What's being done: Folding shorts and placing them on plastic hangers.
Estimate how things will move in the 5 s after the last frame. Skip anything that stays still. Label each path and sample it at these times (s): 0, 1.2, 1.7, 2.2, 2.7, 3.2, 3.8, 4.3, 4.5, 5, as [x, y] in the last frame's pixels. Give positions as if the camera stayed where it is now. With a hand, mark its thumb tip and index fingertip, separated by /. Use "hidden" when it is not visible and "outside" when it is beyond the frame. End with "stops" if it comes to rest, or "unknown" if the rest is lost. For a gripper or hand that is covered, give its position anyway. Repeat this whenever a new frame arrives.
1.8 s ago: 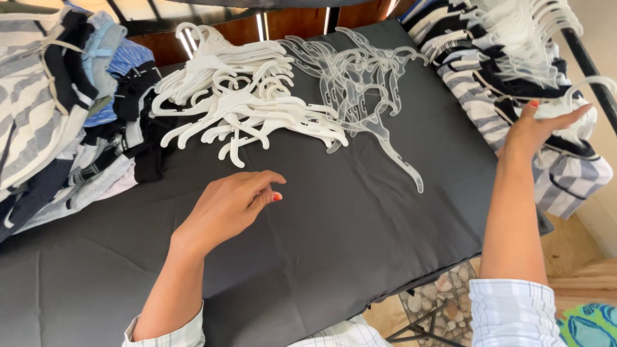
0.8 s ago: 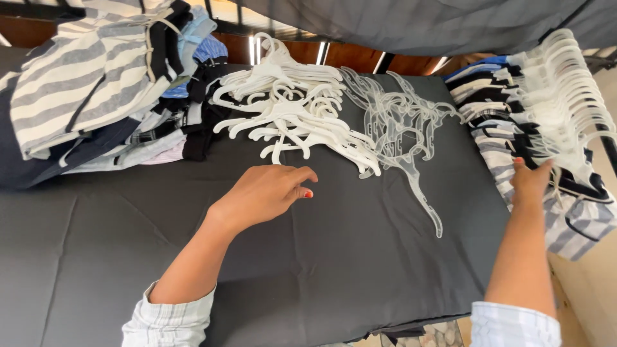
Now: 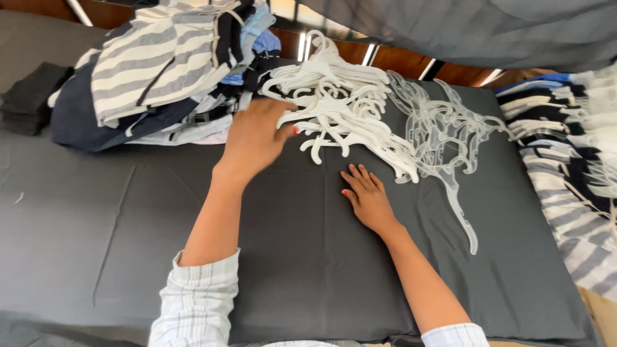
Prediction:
grey and white striped shorts with black waistband: [164, 60] [177, 53] [268, 165] [277, 210] [342, 192] [405, 223] [341, 218] stops
left hand: [293, 132]/[293, 109] [180, 87]/[184, 89] [314, 213]/[320, 192] [271, 156]/[271, 135] [271, 149]/[267, 146] [259, 191]/[277, 190] [330, 261]/[337, 221] [266, 245]/[268, 212] [319, 228]/[315, 191] [315, 213]/[319, 185]
right hand: [342, 191]/[342, 173] [342, 189]/[340, 173] [347, 184]/[346, 168] [331, 214]/[342, 193] [418, 173]/[446, 150] [576, 191]/[577, 187] [333, 238]/[340, 201] [407, 243]/[415, 217] [370, 215]/[385, 187] [382, 203]/[383, 181]

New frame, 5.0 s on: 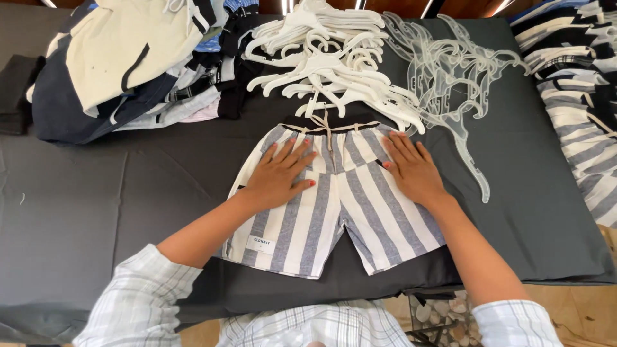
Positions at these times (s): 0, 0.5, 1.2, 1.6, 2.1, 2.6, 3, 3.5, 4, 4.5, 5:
grey and white striped shorts with black waistband: [335, 188] [335, 188] [335, 188] [336, 201] [333, 201] [301, 210] [310, 202] stops
left hand: [313, 184]/[315, 154] [326, 249]/[331, 214] [319, 268]/[327, 235] [272, 240]/[265, 200] [254, 183]/[280, 182] [268, 201]/[273, 187] [276, 203]/[264, 162] [280, 237]/[280, 196] [308, 186]/[311, 156] [306, 255]/[295, 197] [301, 211]/[294, 189]
right hand: [385, 165]/[385, 141] [359, 224]/[358, 192] [373, 234]/[370, 203] [441, 219]/[450, 220] [376, 199]/[372, 190] [297, 190]/[304, 154] [306, 189]/[315, 157] [329, 273]/[308, 250] [311, 184]/[316, 155] [306, 206]/[316, 172] [354, 243]/[378, 205]

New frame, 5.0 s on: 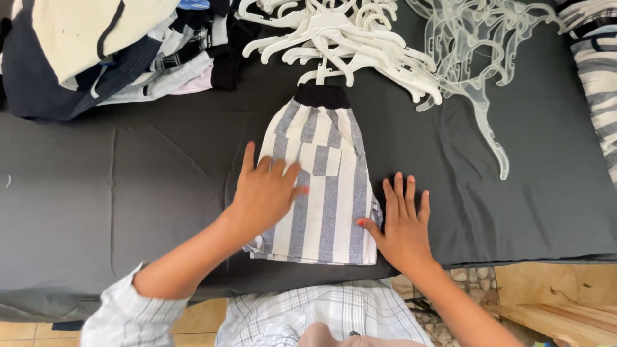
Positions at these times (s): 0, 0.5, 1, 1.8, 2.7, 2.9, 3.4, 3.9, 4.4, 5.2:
grey and white striped shorts with black waistband: [316, 178] [335, 186] [355, 180] [325, 184] [325, 184] [325, 184] [325, 184] [325, 184] [325, 184] [320, 181]
left hand: [303, 190]/[296, 165] [336, 109]/[349, 104] [270, 95]/[292, 73] [324, 209]/[312, 162] [308, 253]/[307, 210] [312, 226]/[294, 179] [320, 202]/[311, 160] [332, 245]/[345, 231] [348, 211]/[352, 193] [303, 164]/[310, 158]
right hand: [359, 223]/[386, 183] [391, 221]/[398, 208] [343, 283]/[323, 247] [334, 163]/[344, 129] [334, 233]/[331, 197] [356, 199]/[367, 160] [349, 171]/[352, 142] [377, 196]/[388, 171] [367, 185]/[380, 182] [347, 195]/[347, 171]

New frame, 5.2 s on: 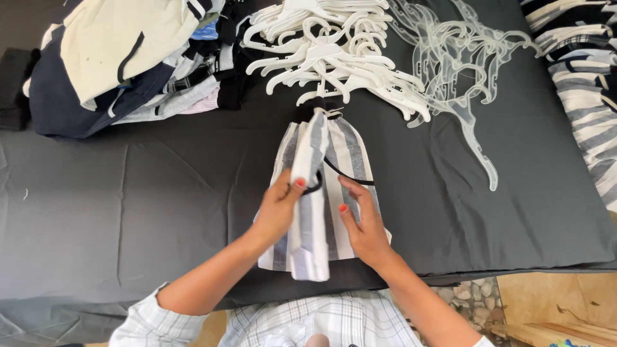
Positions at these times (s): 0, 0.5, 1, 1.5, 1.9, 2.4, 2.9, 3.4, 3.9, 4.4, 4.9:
grey and white striped shorts with black waistband: [318, 193] [324, 196] [326, 195] [326, 195] [326, 195] [326, 195] [326, 195] [325, 190] [330, 201] [332, 206] [333, 211]
clear plastic hanger: [462, 109] [462, 109] [462, 109] [462, 109] [462, 109] [462, 109] [462, 109] [467, 105] [536, 94] [594, 60] [406, 115]
left hand: [302, 177]/[309, 172] [219, 183]/[215, 179] [325, 196]/[322, 160] [323, 269]/[323, 229] [265, 224]/[264, 191] [286, 140]/[287, 119] [283, 141]/[281, 123] [268, 136]/[279, 127] [278, 127]/[302, 141] [296, 153]/[325, 167] [292, 145]/[308, 162]
right hand: [343, 205]/[343, 183] [391, 211]/[397, 177] [329, 182]/[329, 151] [333, 237]/[336, 198] [396, 203]/[406, 174] [340, 174]/[344, 143] [450, 130]/[470, 117] [477, 137]/[487, 114] [541, 97]/[552, 103] [537, 76]/[548, 60] [398, 114]/[403, 100]

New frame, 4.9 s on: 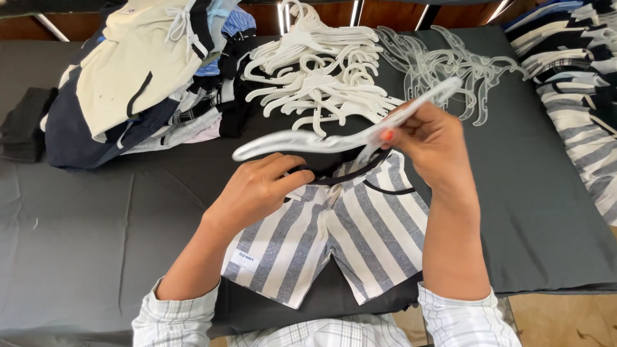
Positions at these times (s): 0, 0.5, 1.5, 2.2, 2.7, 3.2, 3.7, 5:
grey and white striped shorts with black waistband: [328, 227] [326, 228] [321, 219] [326, 213] [325, 213] [326, 210] [317, 179] [314, 183]
clear plastic hanger: [381, 133] [375, 136] [390, 136] [389, 141] [340, 157] [336, 129] [296, 99] [313, 106]
left hand: [289, 166]/[304, 181] [287, 164]/[297, 176] [237, 152]/[257, 152] [248, 154]/[268, 153] [280, 163]/[293, 161] [280, 166]/[292, 134] [237, 145]/[244, 106] [245, 166]/[240, 103]
right hand: [385, 134]/[390, 122] [374, 142]/[382, 136] [415, 138]/[403, 137] [404, 145]/[407, 155] [353, 161]/[351, 155] [366, 147]/[370, 109] [415, 141]/[416, 122] [399, 127]/[405, 123]

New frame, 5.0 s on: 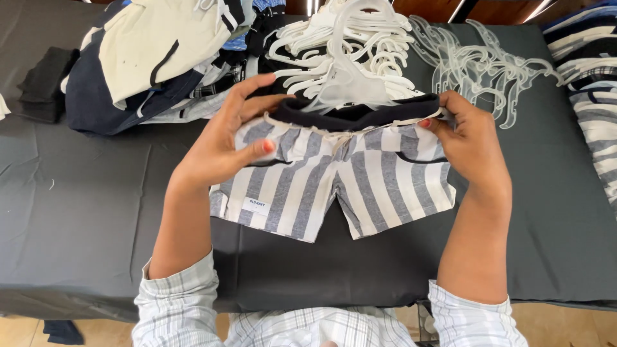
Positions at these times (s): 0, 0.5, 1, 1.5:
grey and white striped shorts with black waistband: [337, 169] [332, 162] [361, 148] [402, 115]
clear plastic hanger: [349, 87] [339, 75] [404, 56] [498, 27]
left hand: [274, 144]/[272, 80] [261, 106]/[266, 96] [274, 129]/[274, 78] [265, 118]/[255, 126]
right hand: [424, 121]/[431, 117] [406, 131]/[421, 92] [456, 104]/[468, 93] [531, 88]/[547, 106]

